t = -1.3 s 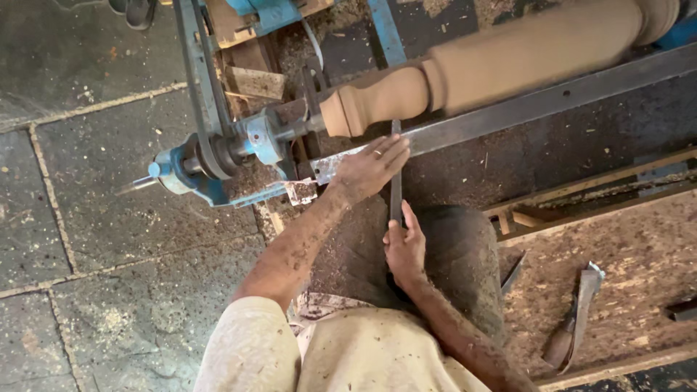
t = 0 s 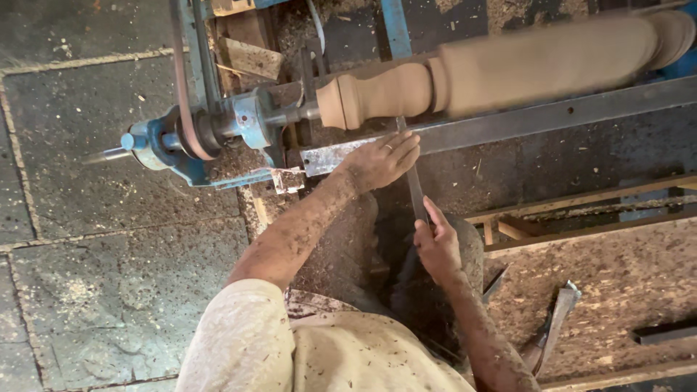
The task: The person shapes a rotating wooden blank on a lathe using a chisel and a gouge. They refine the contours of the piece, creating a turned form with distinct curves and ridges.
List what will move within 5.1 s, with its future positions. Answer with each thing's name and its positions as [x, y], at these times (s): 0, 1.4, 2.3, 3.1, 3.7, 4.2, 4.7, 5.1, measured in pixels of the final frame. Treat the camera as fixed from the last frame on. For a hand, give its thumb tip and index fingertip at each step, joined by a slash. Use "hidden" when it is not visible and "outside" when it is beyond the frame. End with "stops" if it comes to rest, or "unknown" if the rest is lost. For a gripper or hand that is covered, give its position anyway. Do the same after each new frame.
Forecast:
narrow steel gouge: [415, 187] [420, 185] [420, 180] [424, 176] [426, 167] [432, 160] [427, 178] [407, 191]
left hand: [400, 163]/[414, 146] [404, 159]/[409, 142] [400, 160]/[406, 140] [402, 156]/[406, 137] [412, 163]/[404, 133] [413, 161]/[405, 131] [411, 164]/[413, 140] [400, 166]/[416, 151]
right hand: [416, 224]/[424, 199] [427, 218]/[430, 192] [433, 216]/[432, 190] [440, 207]/[437, 180] [449, 196]/[442, 172] [457, 182]/[444, 159] [447, 212]/[445, 182] [400, 228]/[411, 204]

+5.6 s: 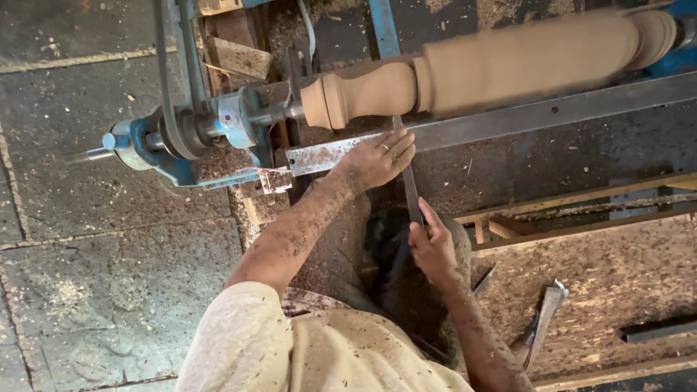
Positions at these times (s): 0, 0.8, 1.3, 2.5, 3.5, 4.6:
narrow steel gouge: [409, 186] [417, 182] [420, 180] [418, 168] [407, 185] [397, 186]
left hand: [399, 161]/[408, 146] [401, 157]/[407, 140] [400, 155]/[405, 138] [401, 153]/[396, 130] [399, 162]/[413, 146] [396, 162]/[414, 144]
right hand: [412, 227]/[419, 201] [427, 221]/[428, 194] [434, 215]/[433, 186] [446, 191]/[439, 167] [414, 225]/[419, 199] [394, 223]/[402, 201]

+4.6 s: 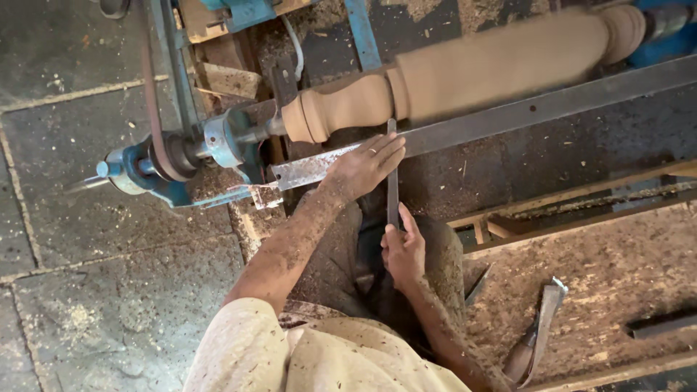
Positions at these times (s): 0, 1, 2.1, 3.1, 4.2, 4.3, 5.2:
narrow steel gouge: [393, 189] [493, 314] stops
wide flat chisel with wooden handle: [537, 327] [586, 359] [498, 185] [498, 178] [495, 189] [493, 191] [516, 171]
left hand: [384, 167]/[400, 147] [273, 304]/[265, 312] [415, 181]/[437, 157] [414, 179]/[437, 155] [420, 184]/[435, 158] [419, 185]/[434, 159] [414, 182]/[431, 159]
right hand: [388, 227]/[396, 205] [532, 349]/[535, 346] [430, 228]/[433, 207] [430, 227]/[433, 204] [429, 230]/[432, 205] [428, 231]/[432, 205] [463, 220]/[462, 196]

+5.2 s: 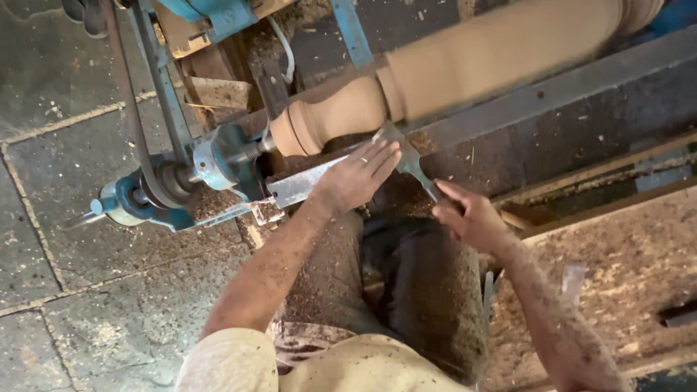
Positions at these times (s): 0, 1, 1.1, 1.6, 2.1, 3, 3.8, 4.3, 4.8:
wide flat chisel with wooden handle: [427, 184] [387, 203] [384, 204] [377, 205] [432, 186] [402, 198] [365, 209] [351, 213] [380, 204]
left hand: [380, 177]/[395, 151] [371, 174]/[376, 155] [368, 174]/[373, 155] [368, 179]/[370, 160] [385, 191]/[402, 161] [376, 187]/[376, 163] [362, 175]/[356, 160] [358, 166]/[351, 163] [341, 203]/[350, 175]
right hand: [438, 212]/[440, 184] [376, 238]/[398, 201] [372, 242]/[396, 207] [368, 239]/[391, 206] [445, 215]/[447, 184] [406, 234]/[419, 199] [355, 243]/[381, 212] [334, 243]/[363, 214] [388, 223]/[384, 216]

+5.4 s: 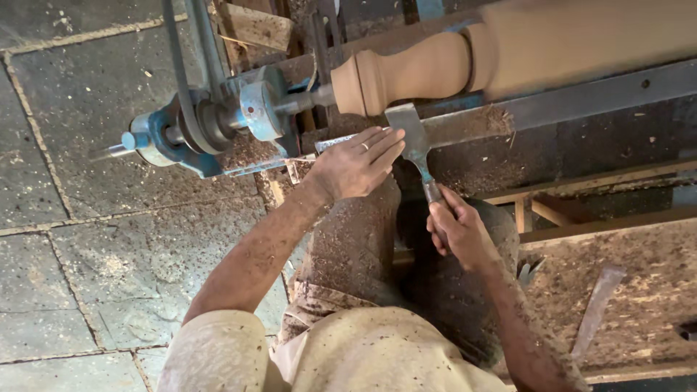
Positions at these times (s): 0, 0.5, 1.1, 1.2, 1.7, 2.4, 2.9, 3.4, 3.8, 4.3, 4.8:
wide flat chisel with wooden handle: [428, 182] [411, 201] [366, 198] [364, 199] [361, 198] [359, 199] [366, 197] [431, 183] [433, 175] stops
left hand: [383, 171]/[398, 144] [370, 176]/[383, 153] [347, 172]/[354, 148] [346, 171]/[353, 146] [347, 168]/[352, 143] [347, 168]/[351, 142] [349, 170]/[355, 144] [367, 174]/[393, 151] [369, 170]/[396, 147] [369, 167]/[393, 146] [369, 168]/[390, 145]
right hand: [435, 206]/[427, 186] [414, 236]/[430, 204] [353, 229]/[375, 197] [350, 227]/[373, 198] [347, 227]/[370, 196] [344, 227]/[366, 196] [349, 228]/[372, 197] [441, 214]/[442, 178] [447, 207]/[443, 168] stops

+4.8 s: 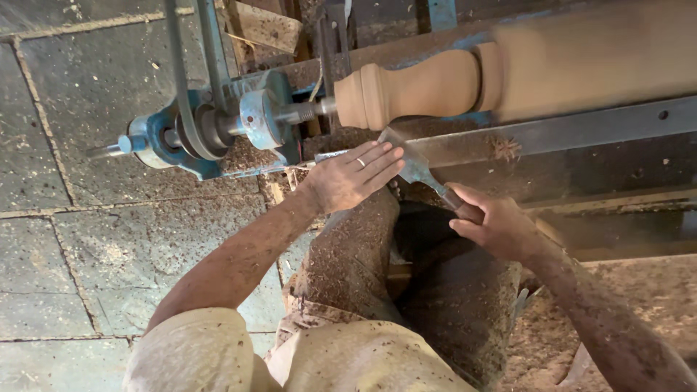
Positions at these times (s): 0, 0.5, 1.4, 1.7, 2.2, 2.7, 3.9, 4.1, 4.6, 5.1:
wide flat chisel with wooden handle: [441, 189] [439, 192] [414, 208] [398, 212] [369, 217] [415, 210] [363, 217] [361, 214] [350, 210] [344, 207]
left hand: [375, 181]/[398, 160] [372, 183]/[398, 159] [379, 185]/[382, 160] [376, 184]/[376, 158] [370, 176]/[370, 157] [374, 202]/[383, 174] [363, 172]/[359, 161] [363, 158]/[358, 148] [360, 140]/[363, 137] [360, 138]/[361, 140]
right hand: [455, 225]/[455, 182] [452, 226]/[453, 181] [416, 245]/[431, 204] [393, 250]/[416, 212] [351, 250]/[381, 218] [429, 229]/[418, 222] [343, 235]/[353, 226] [340, 233]/[351, 227] [320, 231]/[335, 228] [313, 226]/[329, 219]

